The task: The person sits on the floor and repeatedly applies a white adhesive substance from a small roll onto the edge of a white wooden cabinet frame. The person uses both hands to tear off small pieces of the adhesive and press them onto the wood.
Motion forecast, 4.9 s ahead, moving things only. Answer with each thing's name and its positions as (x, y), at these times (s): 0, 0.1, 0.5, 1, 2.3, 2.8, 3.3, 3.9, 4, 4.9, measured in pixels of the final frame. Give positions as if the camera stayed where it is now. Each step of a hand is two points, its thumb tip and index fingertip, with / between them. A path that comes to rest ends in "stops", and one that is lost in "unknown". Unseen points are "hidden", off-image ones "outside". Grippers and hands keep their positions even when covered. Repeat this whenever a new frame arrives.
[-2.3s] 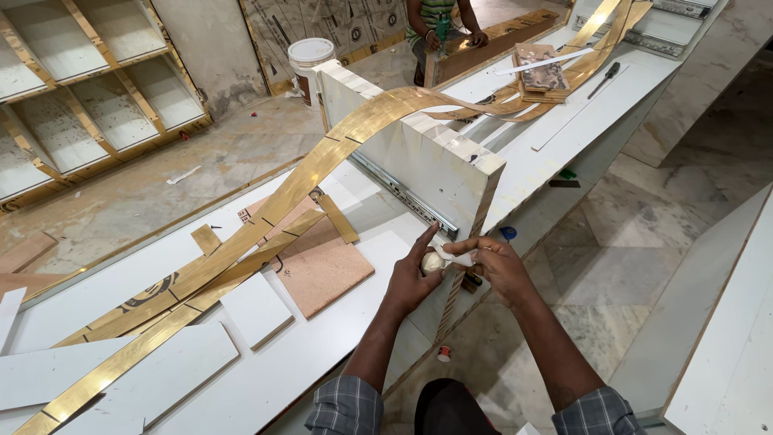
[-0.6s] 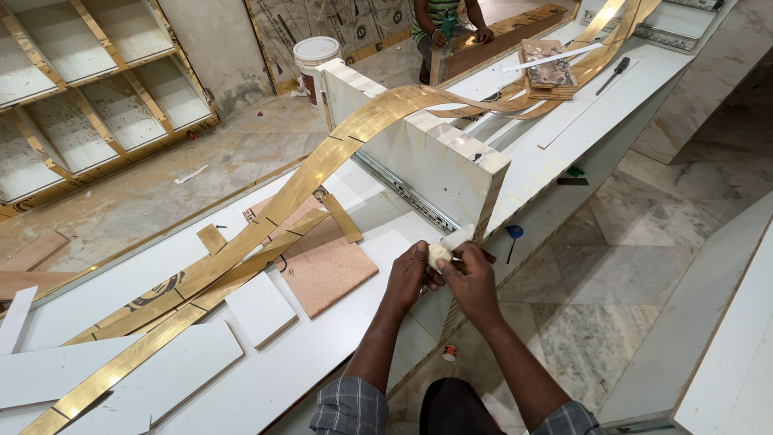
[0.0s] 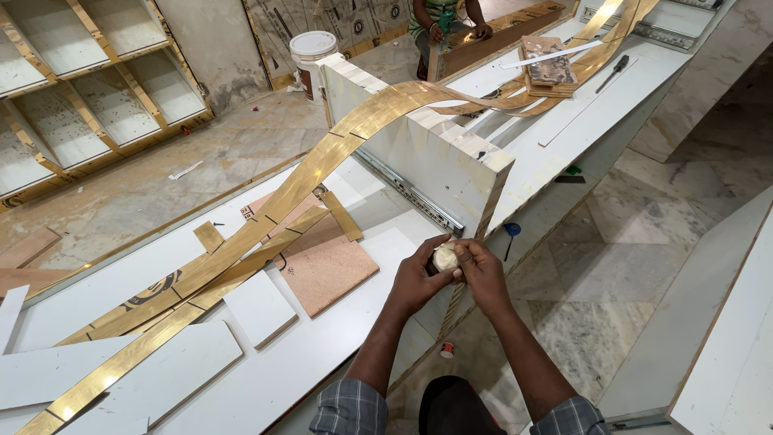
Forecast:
ball of white masking tape: (444, 259) (442, 258) (428, 260) (424, 257) (426, 256) (425, 256) (424, 256) (429, 258) stops
strip of masking tape: hidden hidden hidden hidden hidden hidden hidden (484, 221) (494, 221) (500, 195)
left hand: (458, 275)/(448, 237) (460, 273)/(450, 248) (443, 262)/(441, 260) (446, 261)/(427, 237) (447, 258)/(435, 249) (446, 258)/(434, 250) (446, 257)/(433, 250) (449, 260)/(436, 251) (450, 261)/(437, 252) (448, 266)/(431, 242)
right hand: (459, 247)/(449, 248) (456, 251)/(449, 250) (461, 249)/(451, 231) (448, 203)/(454, 202) (452, 205)/(456, 201) (451, 206)/(456, 205) (451, 209)/(456, 207) (492, 252)/(487, 244) (497, 250)/(497, 239) (501, 198)/(505, 198)

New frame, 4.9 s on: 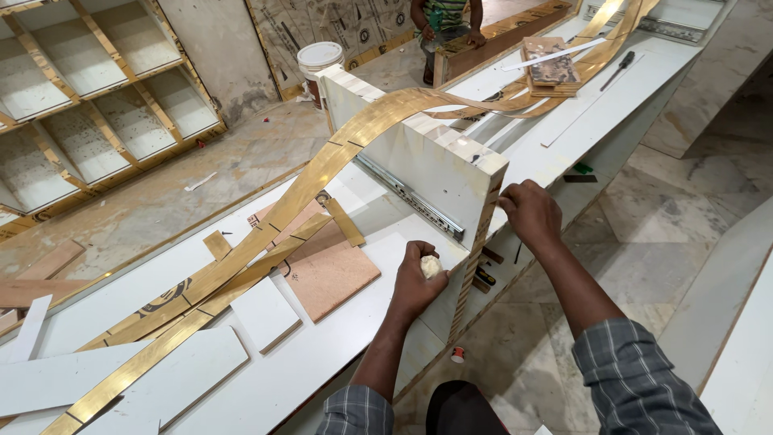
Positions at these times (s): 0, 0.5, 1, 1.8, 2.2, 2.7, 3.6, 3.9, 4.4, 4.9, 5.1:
ball of white masking tape: (430, 266) (434, 261) (446, 300) (400, 357) (390, 364) (397, 369) (369, 345) (351, 333) (366, 356) stops
strip of masking tape: (500, 199) (521, 183) (489, 252) hidden hidden hidden hidden hidden hidden hidden hidden
strip of masking tape: hidden hidden hidden hidden (391, 339) (386, 350) (391, 349) (388, 354) (397, 365) (401, 369) (397, 374)
left hand: (448, 272)/(431, 248) (449, 269)/(443, 243) (460, 315)/(439, 269) (419, 375)/(396, 322) (410, 377)/(378, 322) (415, 379)/(393, 345) (388, 355)/(363, 333) (370, 343)/(342, 320) (384, 371)/(370, 329) (378, 377)/(366, 334) (377, 383)/(367, 337)
right hand: (501, 201)/(505, 201) (533, 190)/(544, 192) (504, 267)/(498, 253) (416, 336)/(416, 329) (405, 347)/(396, 336) (407, 349)/(395, 337) (408, 387)/(392, 378) (424, 414)/(422, 427) (404, 368)/(393, 358) (414, 359)/(413, 364) (408, 375)/(407, 369)

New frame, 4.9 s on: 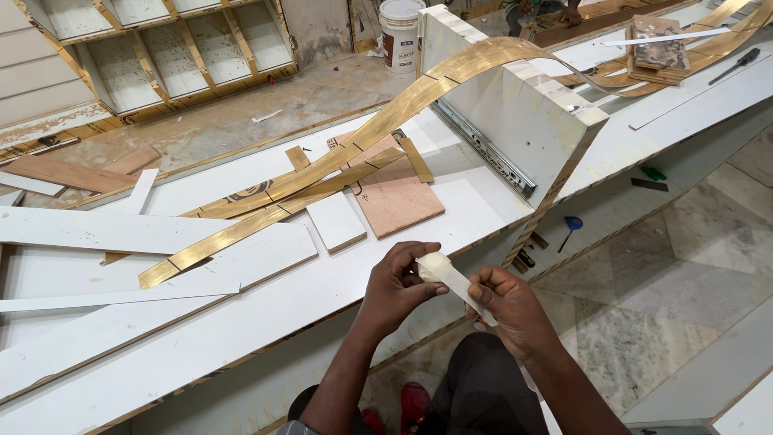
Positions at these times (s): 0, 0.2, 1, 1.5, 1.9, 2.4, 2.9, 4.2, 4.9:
ball of white masking tape: (432, 267) (434, 270) (467, 286) (474, 294) (468, 290) (481, 291) (497, 292) (484, 224) (484, 222)
left hand: (444, 288)/(439, 250) (443, 291)/(439, 252) (460, 296)/(458, 272) (466, 295)/(468, 277) (447, 275)/(468, 267) (483, 294)/(486, 272) (497, 290)/(504, 271) (499, 209)/(492, 225) (496, 207)/(494, 224)
right hand: (476, 284)/(472, 290) (468, 296)/(466, 293) (473, 311)/(478, 267) (473, 316)/(484, 280) (476, 304)/(479, 273) (485, 306)/(491, 280) (506, 292)/(499, 277) (567, 151)/(572, 150) (574, 127)/(579, 123)

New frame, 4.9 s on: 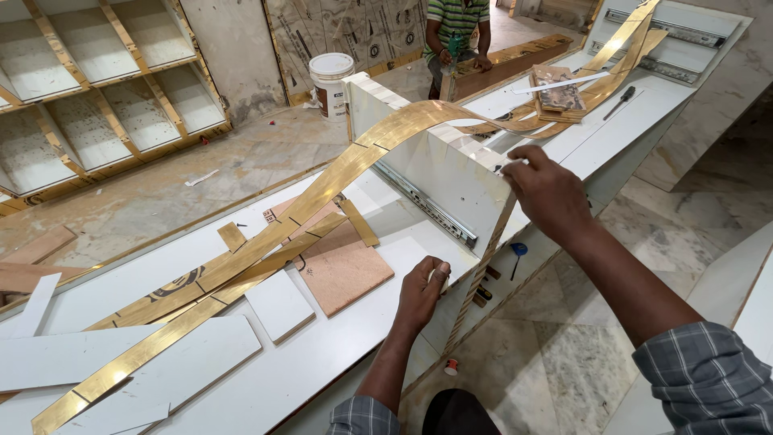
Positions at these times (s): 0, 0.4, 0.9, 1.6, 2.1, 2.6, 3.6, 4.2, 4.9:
right hand: (505, 180)/(509, 176) (504, 202)/(510, 202) (538, 139)/(535, 144) (510, 175)/(517, 173) (514, 180)/(503, 175) (519, 203)/(499, 194) (517, 166)/(505, 166) (505, 168)/(506, 165) (502, 168)/(499, 161)

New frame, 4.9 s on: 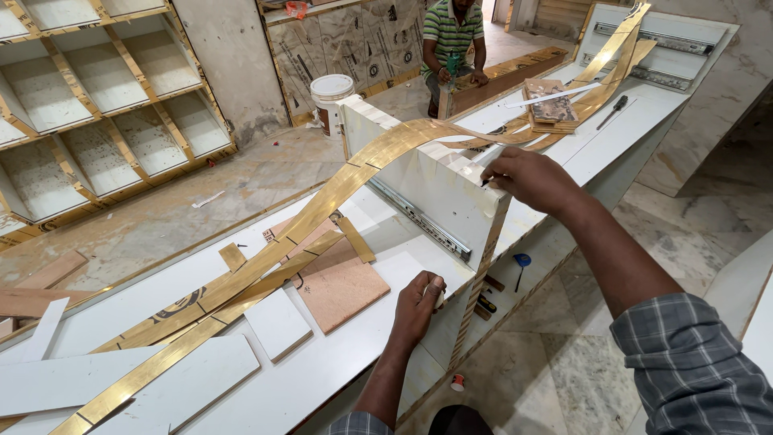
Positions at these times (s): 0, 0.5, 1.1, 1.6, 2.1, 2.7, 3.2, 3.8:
strip of masking tape: hidden hidden hidden (503, 175) (527, 188) (516, 190) (505, 253) (442, 274)
left hand: (439, 276)/(443, 292) (439, 275)/(443, 291) (440, 275)/(444, 291) (437, 274)/(443, 290) (439, 275)/(444, 291) (438, 275)/(442, 290) (417, 276)/(431, 277) (436, 279)/(436, 266)
right hand: (492, 180)/(489, 174) (509, 184)/(510, 178) (497, 177)/(510, 177) (512, 170)/(519, 177) (535, 186)/(545, 166) (526, 199)/(525, 194) (517, 261)/(521, 263) (451, 273)/(444, 283)

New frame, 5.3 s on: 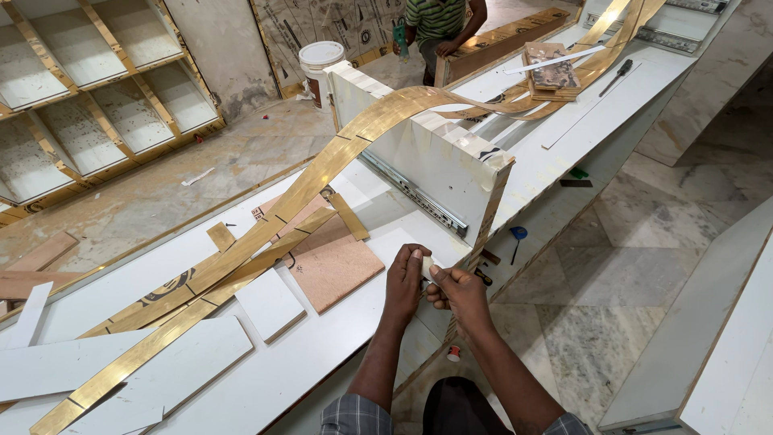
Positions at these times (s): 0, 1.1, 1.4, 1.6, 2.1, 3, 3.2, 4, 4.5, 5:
ball of white masking tape: (429, 268) (428, 268) (440, 262) (445, 258) (438, 265) (429, 273) (426, 272) (418, 261) stops
left hand: (416, 251)/(428, 257) (413, 245)/(427, 237) (415, 247)/(427, 237) (439, 266)/(439, 245) (432, 255)/(442, 248) (434, 256)/(435, 269) (437, 258)/(433, 267) (427, 252)/(432, 251) (400, 247)/(422, 235) (435, 261)/(424, 235)
right hand: (433, 266)/(430, 280) (430, 273)/(430, 260) (448, 262)/(445, 253) (456, 253)/(448, 250) (447, 255)/(442, 258) (494, 165)/(489, 156) (499, 159)/(500, 152) (495, 267)/(488, 265) (439, 267)/(445, 263) (426, 255)/(432, 257)

